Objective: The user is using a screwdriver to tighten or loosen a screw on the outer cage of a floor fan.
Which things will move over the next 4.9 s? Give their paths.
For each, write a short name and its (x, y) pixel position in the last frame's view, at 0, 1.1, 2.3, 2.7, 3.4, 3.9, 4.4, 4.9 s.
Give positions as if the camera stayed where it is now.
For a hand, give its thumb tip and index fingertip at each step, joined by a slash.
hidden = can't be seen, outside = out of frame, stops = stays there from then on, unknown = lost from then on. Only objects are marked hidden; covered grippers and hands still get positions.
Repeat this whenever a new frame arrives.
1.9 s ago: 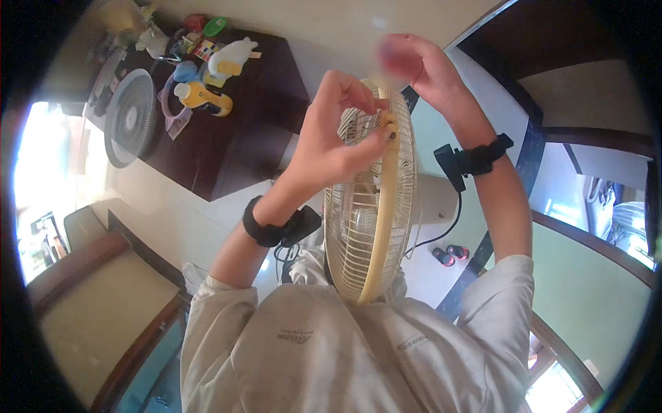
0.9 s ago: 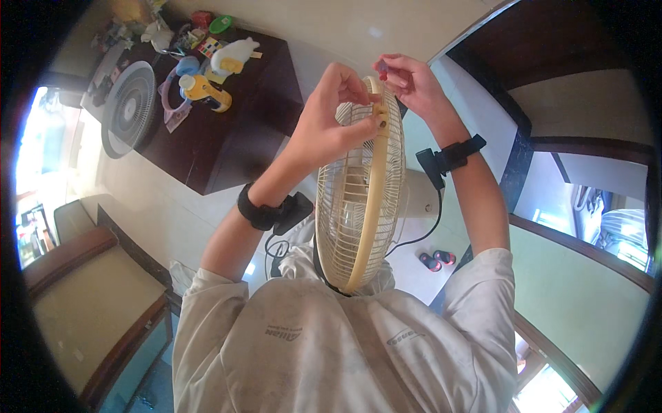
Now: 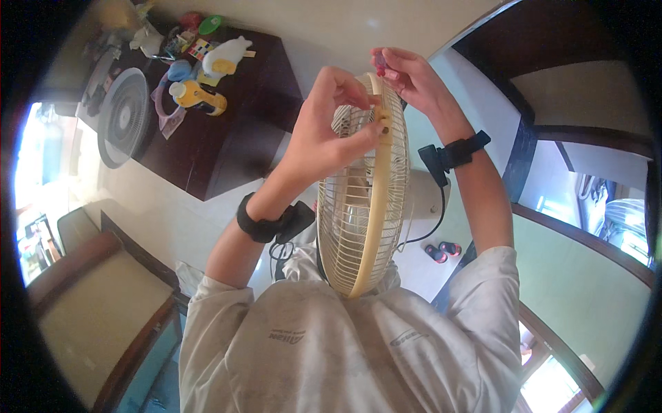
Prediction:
small red and blue screwdriver: (381, 70) (375, 68) (356, 66) (358, 70) (380, 77) (391, 79) (397, 76) (404, 75)
cream plastic fan cage retaining ring: (381, 188) (360, 189) (347, 186) (349, 185) (363, 187) (385, 189) (393, 188) (397, 180)
left hand: (377, 127)/(359, 93) (364, 124)/(374, 103) (353, 118)/(360, 101) (356, 120)/(359, 103) (364, 131)/(368, 110) (380, 135)/(384, 114) (384, 137)/(386, 115) (389, 134)/(388, 112)
right hand: (387, 50)/(373, 53) (378, 43)/(375, 51) (369, 56)/(353, 58) (362, 52)/(353, 63) (385, 58)/(378, 61) (385, 54)/(391, 56) (400, 57)/(390, 53) (392, 44)/(403, 66)

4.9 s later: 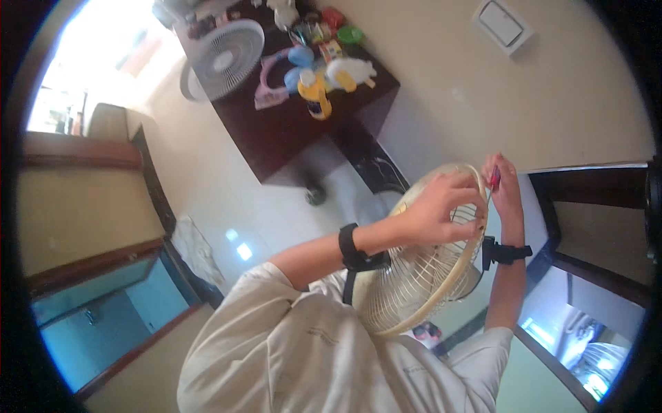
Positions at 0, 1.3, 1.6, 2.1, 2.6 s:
small red and blue screwdriver: (493, 184) (496, 169) (498, 164) hidden hidden
left hand: (475, 230)/(481, 214) (484, 242)/(480, 223) (487, 243)/(487, 225) (493, 249)/(494, 222) (504, 248)/(504, 226)
right hand: (498, 155)/(495, 176) (501, 164)/(490, 153) (507, 163)/(492, 152) (504, 164)/(493, 155) (504, 167)/(495, 159)

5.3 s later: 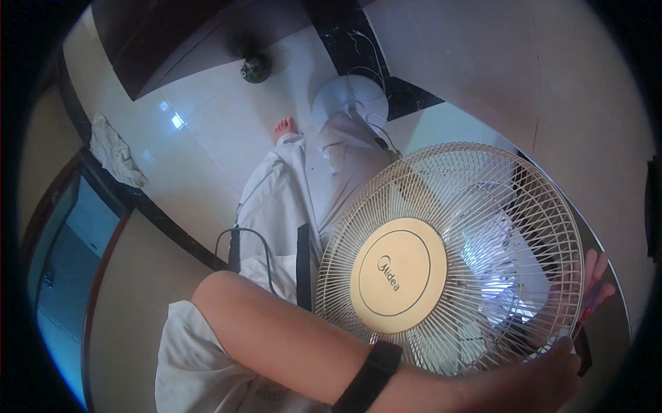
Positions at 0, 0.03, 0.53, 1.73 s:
small red and blue screwdriver: (586, 310) (586, 310) (586, 308) (504, 385)
left hand: (543, 398)/(543, 390) (542, 398)/(543, 389) (524, 397)/(536, 380) (480, 348)/(509, 339)
right hand: (610, 282)/(594, 281) (611, 282)/(595, 281) (598, 298)/(603, 269) (499, 389)/(519, 370)

